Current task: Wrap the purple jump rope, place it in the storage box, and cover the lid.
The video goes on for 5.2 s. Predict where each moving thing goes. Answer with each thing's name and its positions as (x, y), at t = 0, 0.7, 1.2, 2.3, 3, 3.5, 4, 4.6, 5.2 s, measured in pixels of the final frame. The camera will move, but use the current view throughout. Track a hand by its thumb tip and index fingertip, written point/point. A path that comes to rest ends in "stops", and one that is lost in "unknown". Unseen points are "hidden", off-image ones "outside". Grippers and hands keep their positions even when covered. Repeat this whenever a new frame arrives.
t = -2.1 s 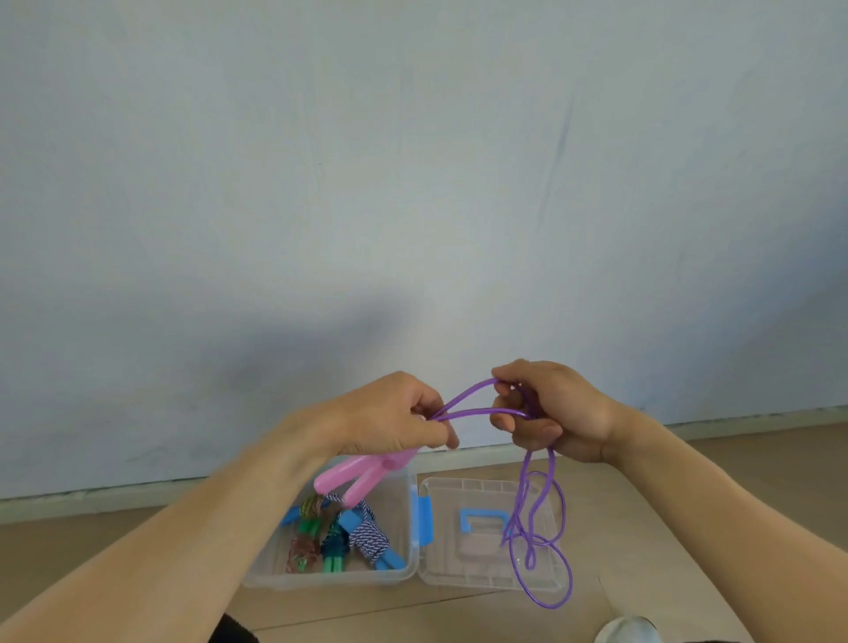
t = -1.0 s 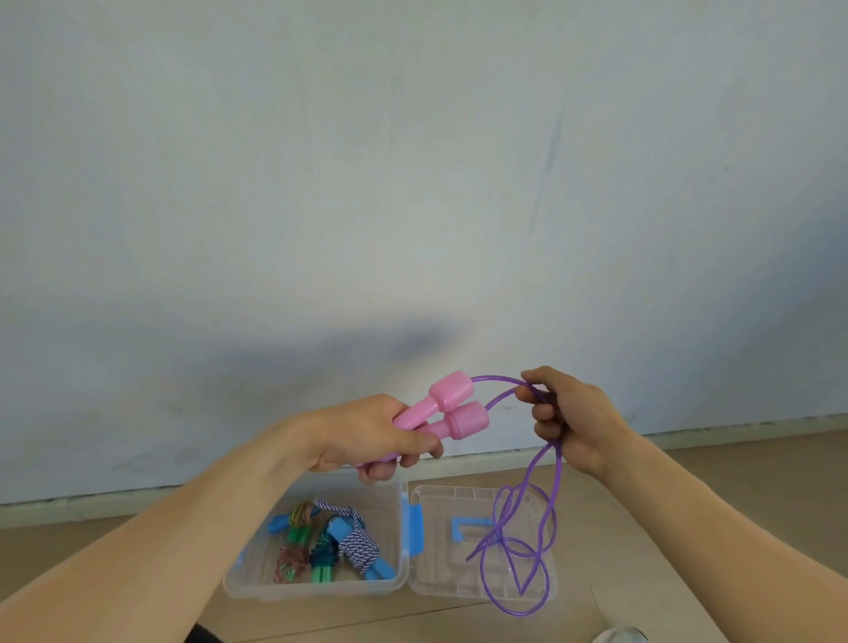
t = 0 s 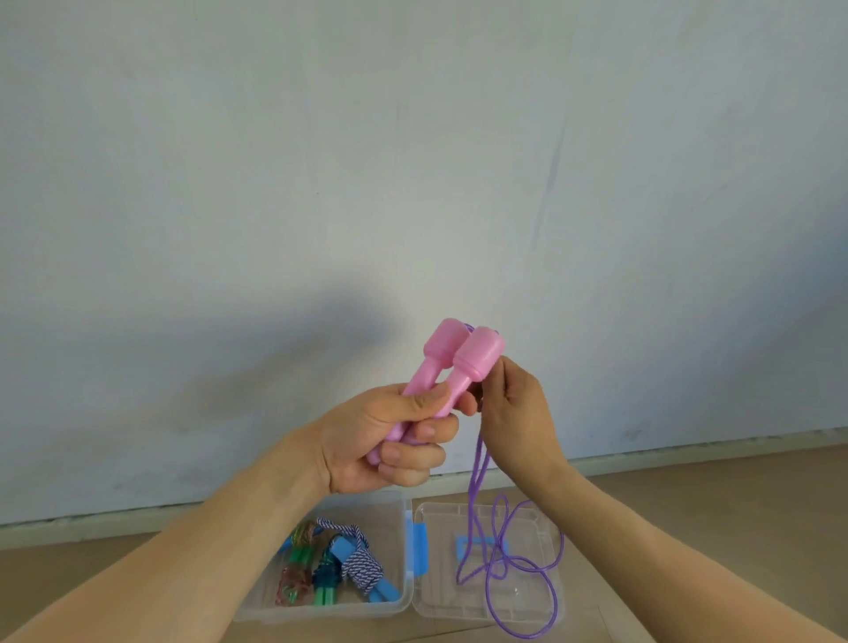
purple jump rope with pink handles: (457, 391) (454, 391) (442, 459) (494, 428) (441, 365) (450, 425) (493, 565) (437, 404) (425, 422)
left hand: (455, 399)/(471, 416) (446, 395)/(432, 423) (405, 469)/(410, 463) (470, 378)/(498, 479) (450, 381)/(436, 362) (435, 451)/(427, 410) (504, 567)/(471, 573) (421, 372)/(434, 431) (422, 395)/(401, 422)
right hand: (486, 358)/(482, 398) (452, 405)/(440, 426) (429, 459)/(447, 456) (479, 432)/(480, 449) (473, 398)/(460, 412) (457, 435)/(464, 466) (476, 511)/(482, 504) (461, 422)/(454, 450) (467, 477)/(479, 511)

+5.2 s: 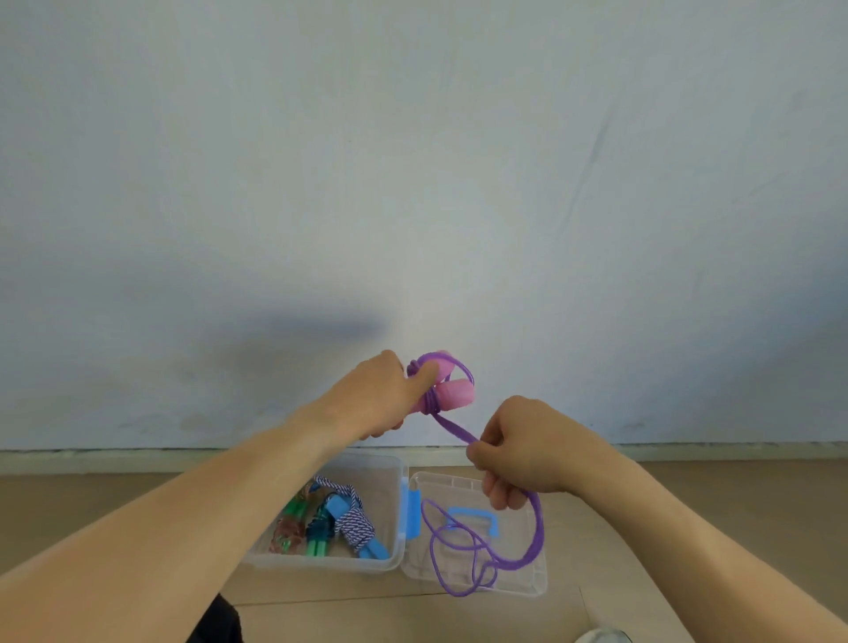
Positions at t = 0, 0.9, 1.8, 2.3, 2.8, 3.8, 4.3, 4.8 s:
purple jump rope with pink handles: (437, 390) (485, 398) (451, 476) (504, 448) (482, 364) (466, 510) (499, 490) (523, 504)
left hand: (437, 363)/(411, 388) (471, 461)/(482, 422) (410, 491)/(426, 450) (496, 509)/(500, 444) (474, 414)/(465, 372) (445, 558)/(461, 485) (508, 466)/(474, 496) (524, 515)/(500, 518)
right hand: (475, 447)/(485, 481) (490, 409)/(484, 419) (436, 452)/(443, 443) (488, 418)/(495, 411) (474, 410)/(467, 438) (455, 450)/(461, 462) (485, 423)/(495, 430) (502, 418)/(497, 413)

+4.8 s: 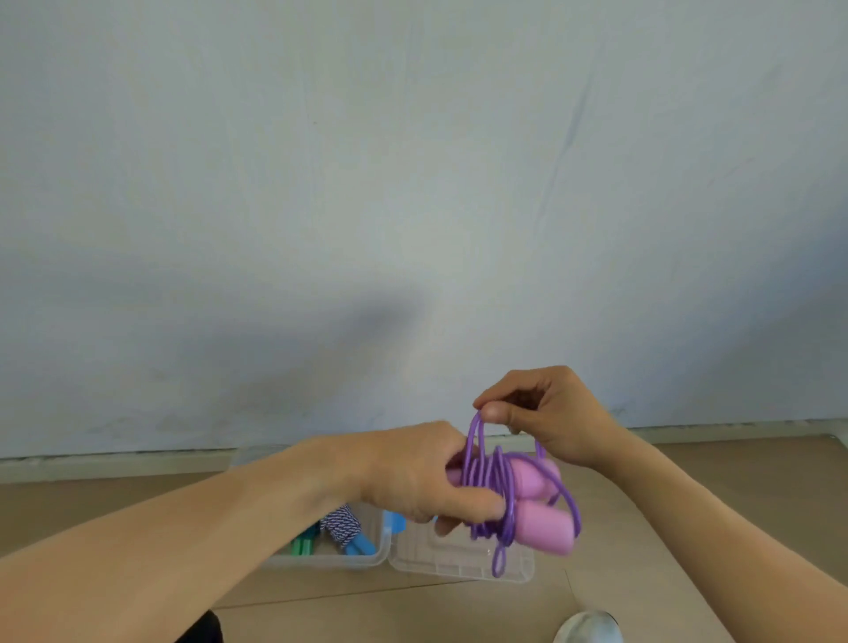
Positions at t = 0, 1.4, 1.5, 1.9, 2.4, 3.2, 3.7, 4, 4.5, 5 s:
purple jump rope with pink handles: (504, 496) (467, 472) (468, 476) (489, 405) (447, 394) (493, 465) (487, 374) (477, 369) (436, 387) (431, 374)
left hand: (504, 508)/(481, 511) (437, 499)/(479, 436) (443, 501)/(484, 442) (494, 465)/(484, 362) (445, 436)/(426, 368) (482, 519)/(500, 458) (503, 403)/(502, 406) (499, 389)/(492, 375) (486, 391)/(462, 380) (458, 359)/(448, 369)
right hand: (481, 409)/(477, 405) (461, 425)/(479, 422) (468, 431)/(492, 417) (493, 411)/(498, 421) (472, 440)/(488, 461) (478, 411)/(495, 420) (507, 369)/(489, 375) (509, 352)/(475, 377) (465, 365)/(453, 399) (496, 393)/(481, 350)

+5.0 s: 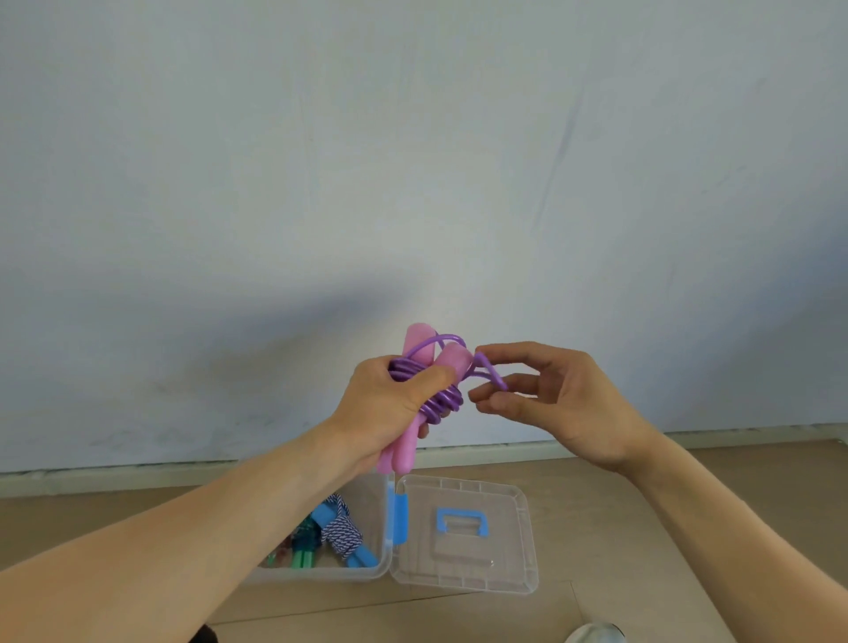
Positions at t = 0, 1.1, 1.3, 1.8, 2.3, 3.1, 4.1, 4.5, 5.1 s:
purple jump rope with pink handles: (428, 384) (441, 384) (448, 387) (441, 385) (430, 388) (452, 390) (473, 401) (462, 407) (459, 465)
left hand: (454, 369)/(445, 379) (476, 408)/(441, 362) (473, 414)/(441, 363) (462, 408)/(430, 366) (456, 410)/(422, 385) (468, 412)/(444, 376) (489, 437)/(477, 387) (495, 426)/(487, 357) (493, 388)/(462, 447)
right hand: (492, 403)/(478, 360) (462, 398)/(477, 385) (462, 393)/(483, 383) (471, 388)/(456, 363) (453, 378)/(454, 368) (476, 379)/(471, 389) (516, 363)/(509, 384) (483, 376)/(477, 386) (485, 371)/(482, 380)

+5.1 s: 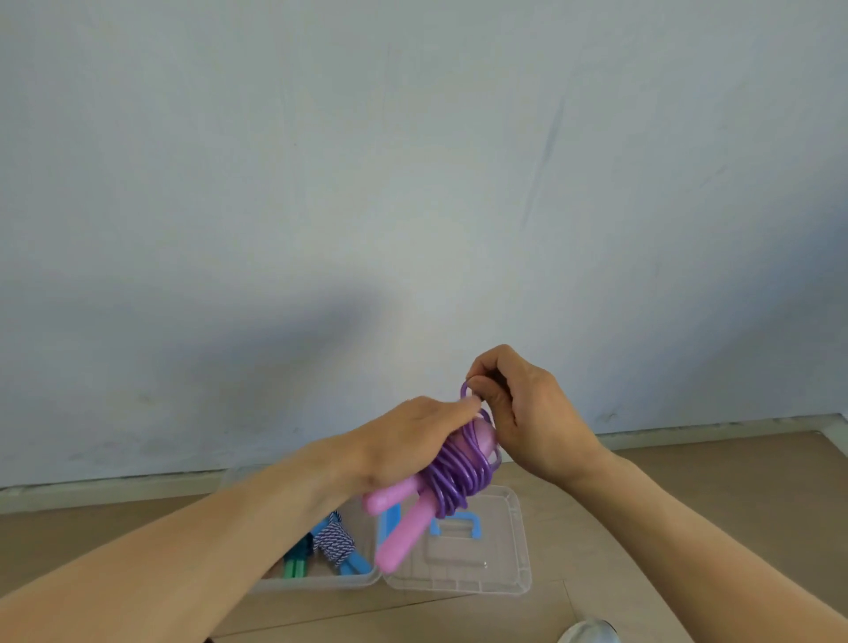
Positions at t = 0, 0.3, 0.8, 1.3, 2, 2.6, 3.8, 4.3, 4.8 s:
purple jump rope with pink handles: (450, 471) (448, 474) (421, 483) (436, 460) (349, 507) (305, 544) (322, 541) (307, 525) (307, 525)
clear lid with blue handle: (457, 541) (457, 541) (457, 541) (457, 541) (457, 541) (457, 541) (484, 476) (316, 503) (298, 509)
left hand: (482, 393)/(453, 452) (483, 404)/(466, 462) (469, 431)/(469, 458) (481, 408)/(463, 440) (353, 451)/(341, 496) (304, 593)/(304, 538) (298, 547)/(300, 525) (223, 498)/(230, 535) (210, 535)/(200, 526)
right hand: (475, 375)/(472, 384) (471, 377)/(468, 389) (455, 394)/(449, 405) (468, 353)/(467, 363) (392, 430)/(393, 447) (329, 526)/(328, 533) (496, 447)/(484, 421) (352, 442)/(365, 398) (368, 516)/(389, 493)

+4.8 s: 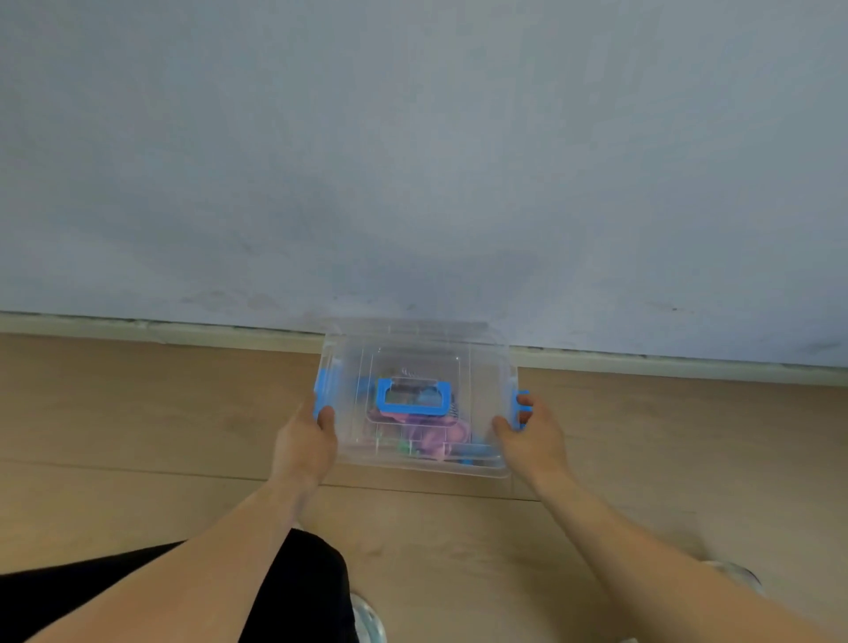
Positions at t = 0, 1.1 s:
clear lid with blue handle: (416, 398) (455, 391)
clear storage box with blue latches: (416, 416) (453, 406)
left hand: (324, 407)/(312, 393) (369, 420)/(356, 390)
right hand: (494, 419)/(517, 396) (539, 411)/(545, 398)

